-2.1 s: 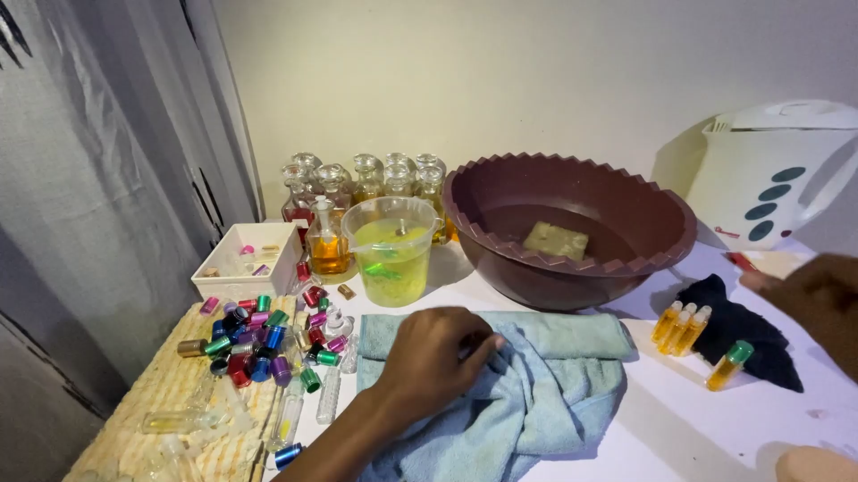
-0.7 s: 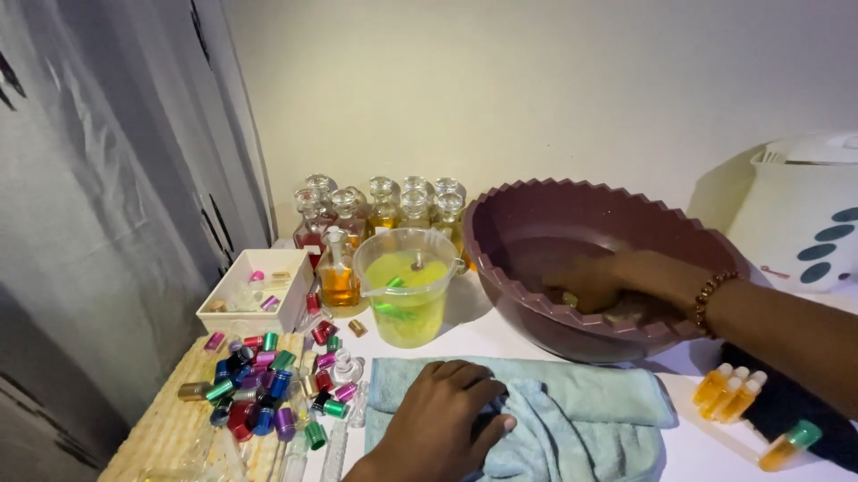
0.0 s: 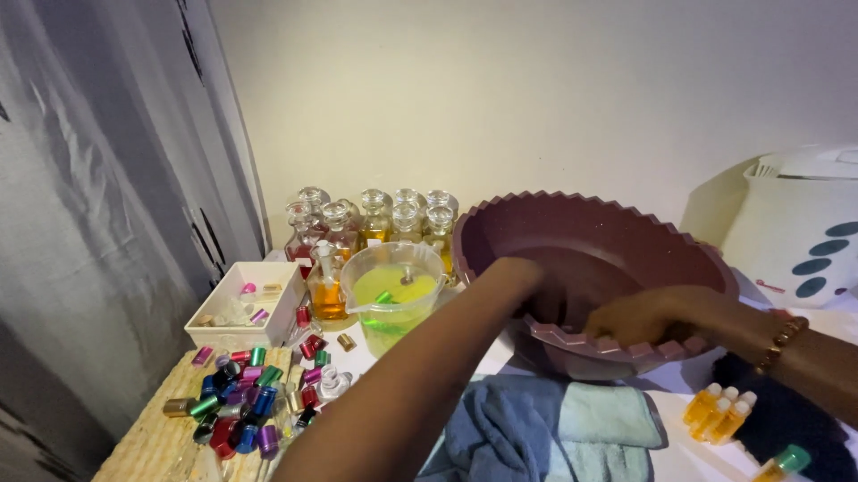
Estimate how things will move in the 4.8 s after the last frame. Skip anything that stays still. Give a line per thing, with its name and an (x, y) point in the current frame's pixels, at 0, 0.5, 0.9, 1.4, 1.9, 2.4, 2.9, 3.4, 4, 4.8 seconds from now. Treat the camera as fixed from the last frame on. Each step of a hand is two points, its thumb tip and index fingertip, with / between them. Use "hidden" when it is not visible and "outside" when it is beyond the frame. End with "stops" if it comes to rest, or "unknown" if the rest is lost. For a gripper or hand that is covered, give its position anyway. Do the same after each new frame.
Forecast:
yellow and green sponge: (600, 299) (617, 280) (616, 275) (623, 282) (629, 281) (602, 338) (630, 339) (664, 339) stops
small purple bottle cap: hidden hidden (571, 254) (575, 261) (569, 258) (536, 242) (530, 236) (531, 241) (534, 245) (530, 255)
left hand: (563, 305)/(561, 293) (575, 301)/(577, 284) (583, 263)/(578, 259) (583, 282)/(580, 256) (580, 279)/(578, 251) (539, 262)/(540, 242) (527, 245)/(532, 232) (528, 248)/(529, 238) (532, 253)/(526, 239) (522, 259)/(522, 245)
right hand: (617, 346)/(593, 348) (576, 269)/(571, 265) (572, 247)/(574, 239) (575, 250)/(574, 240) (578, 255)/(574, 237) (573, 344)/(541, 330) (558, 347)/(546, 353) (558, 341)/(550, 339) (541, 327)/(548, 324) (596, 361)/(595, 318)

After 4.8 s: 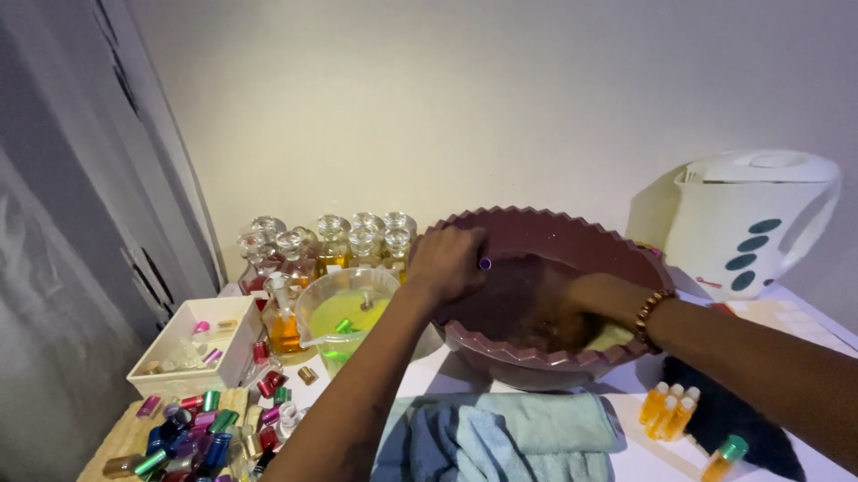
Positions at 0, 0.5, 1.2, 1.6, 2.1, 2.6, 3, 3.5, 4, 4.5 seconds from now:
yellow and green sponge: (610, 337) (610, 337) (610, 337) (610, 337) (610, 337) (610, 337) (542, 332) (490, 226) (485, 216) (539, 281)
small purple bottle cap: hidden hidden (532, 311) (515, 265) (505, 256) (501, 254) (489, 261) (492, 249) (495, 235) (483, 227)
left hand: (477, 268)/(476, 255) (477, 279)/(468, 265) (477, 283)/(467, 267) (469, 294)/(468, 287) (491, 267)/(502, 257) (491, 267)/(494, 254) (494, 272)/(487, 262) (513, 239)/(513, 249) (500, 228)/(508, 242) (490, 238)/(485, 234)
right hand: (553, 362)/(552, 320) (565, 351)/(565, 328) (533, 321)/(521, 317) (514, 276)/(499, 249) (507, 266)/(488, 208) (519, 261)/(517, 211) (542, 339)/(552, 335) (492, 223)/(487, 232) (500, 225)/(492, 220) (544, 286)/(540, 272)

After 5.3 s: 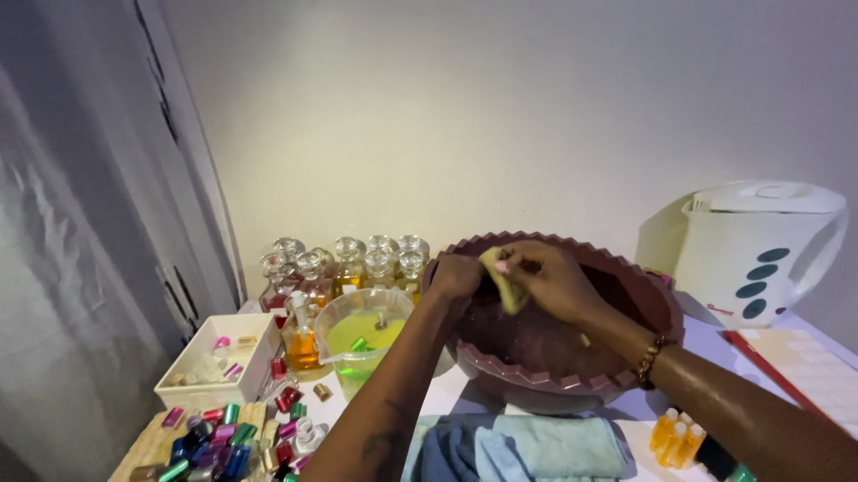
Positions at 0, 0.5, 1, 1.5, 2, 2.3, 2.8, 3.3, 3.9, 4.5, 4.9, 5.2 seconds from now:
yellow and green sponge: (503, 277) (497, 262) (504, 262) (515, 257) (523, 278) (529, 270) (546, 349) (515, 264) (548, 262) (526, 264) (534, 268) (532, 272)
left hand: (478, 270)/(472, 279) (509, 255)/(511, 264) (495, 261)/(476, 256) (497, 263)/(506, 260) (509, 276)/(508, 274) (515, 277)/(514, 271) (504, 271)/(498, 274) (508, 261)/(518, 244) (542, 281)/(547, 271) (533, 280)/(542, 259) (526, 274)/(529, 267) (531, 267)/(528, 270)
right hand: (497, 272)/(500, 273) (500, 262)/(497, 257) (495, 269)/(490, 254) (516, 240)/(518, 270) (516, 261)/(505, 279) (522, 251)/(519, 267) (528, 346)/(544, 345) (511, 261)/(507, 229) (560, 249)/(550, 256) (528, 251)/(541, 276) (538, 261)/(528, 275) (531, 253)/(524, 272)

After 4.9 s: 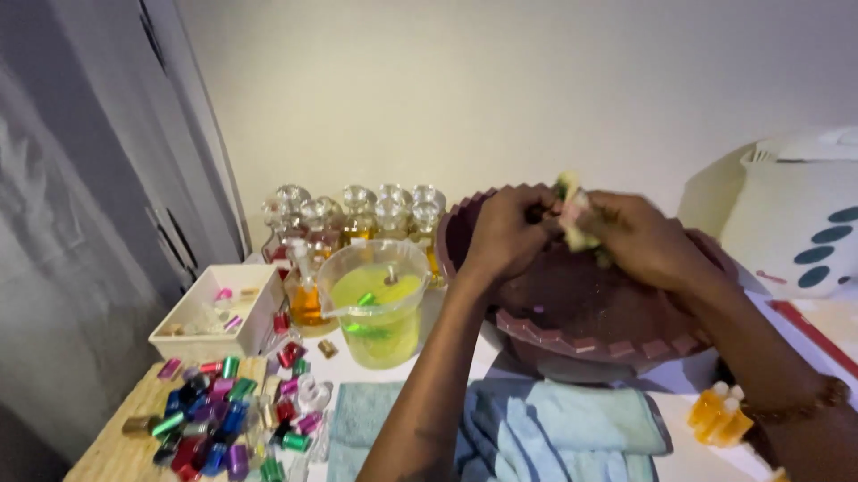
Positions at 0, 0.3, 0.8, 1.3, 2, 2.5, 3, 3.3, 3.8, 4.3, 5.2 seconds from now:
yellow and green sponge: (575, 213) (574, 216) (625, 311) (610, 319) (553, 204) (583, 230) (597, 233) (599, 286) (599, 275) (598, 260) (588, 245)
small purple bottle cap: hidden hidden (533, 213) (538, 225) (548, 215) (555, 208) (556, 191) (574, 234) (573, 229) (562, 216) (555, 207)
left hand: (560, 226)/(564, 217) (567, 216)/(564, 220) (551, 227)/(529, 205) (539, 235)/(531, 211) (569, 205)/(563, 249) (562, 212)/(553, 223) (577, 202)/(569, 201) (595, 242)/(558, 265) (584, 238)/(577, 244) (578, 221)/(568, 234) (566, 215)/(563, 230)
right hand: (575, 210)/(562, 228) (569, 198)/(557, 223) (640, 300)/(597, 297) (628, 335)/(611, 333) (566, 218)/(563, 192) (571, 238)/(581, 253) (566, 203)/(571, 200) (588, 267)/(573, 248) (573, 253)/(573, 247) (569, 229)/(565, 229) (576, 215)/(565, 193)

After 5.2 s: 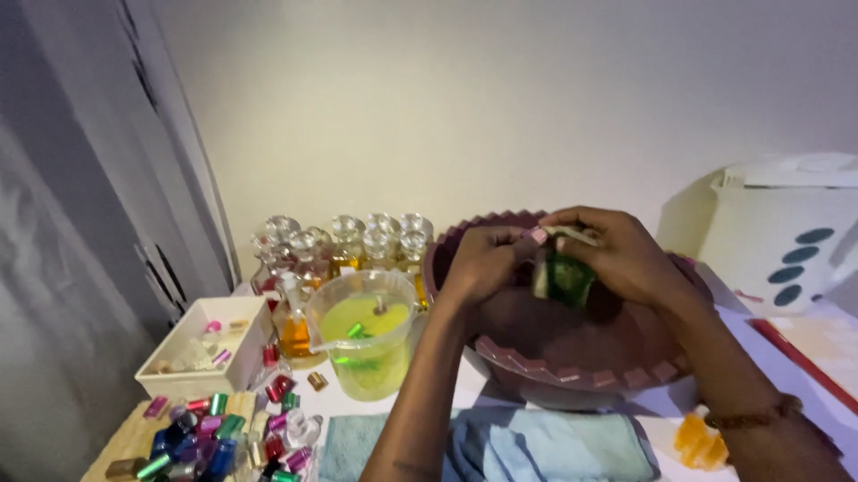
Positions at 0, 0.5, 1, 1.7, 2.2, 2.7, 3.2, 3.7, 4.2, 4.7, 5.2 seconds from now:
yellow and green sponge: (563, 269) (559, 239) (553, 245) (579, 232) (580, 258) (581, 228) (585, 255) (555, 232) (591, 253) (597, 264) (604, 261)
small purple bottle cap: (531, 234) (523, 222) (522, 215) (530, 227) (530, 227) (537, 225) (534, 222) (531, 219) (537, 230) (543, 241) hidden
left hand: (541, 242)/(539, 256) (531, 233)/(542, 237) (536, 234)/(536, 229) (545, 232)/(547, 218) (548, 240)/(550, 243) (531, 207)/(548, 256) (537, 207)/(545, 234) (523, 206)/(542, 233) (545, 206)/(545, 232) (544, 232)/(554, 265) (565, 217)/(554, 239)
right hand: (550, 241)/(540, 220) (565, 216)/(579, 204) (513, 257)/(529, 231) (553, 229)/(543, 218) (551, 231)/(548, 224) (550, 232)/(542, 223) (551, 227)/(554, 215) (551, 231)/(535, 223) (560, 220)/(571, 204) (563, 246)/(553, 241) (567, 234)/(569, 223)

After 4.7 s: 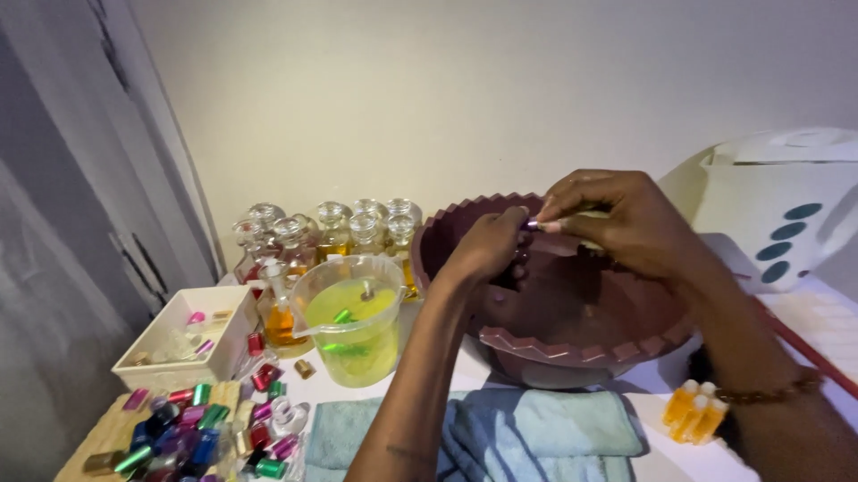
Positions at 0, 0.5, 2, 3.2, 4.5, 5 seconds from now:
yellow and green sponge: (586, 244) (593, 242) (583, 210) (550, 199) (553, 224) (546, 210)
small purple bottle cap: (531, 224) hidden (530, 208) hidden hidden (512, 197)
left hand: (532, 213)/(543, 248) (553, 196)/(542, 221) (526, 196)/(538, 240) (515, 180)/(521, 209) (518, 187)/(524, 211) (521, 172)/(533, 195)
right hand: (551, 226)/(540, 221) (555, 215)/(557, 205) (536, 211)/(533, 207) (533, 204)/(524, 188) (524, 213)/(527, 197) (527, 224)/(517, 189)

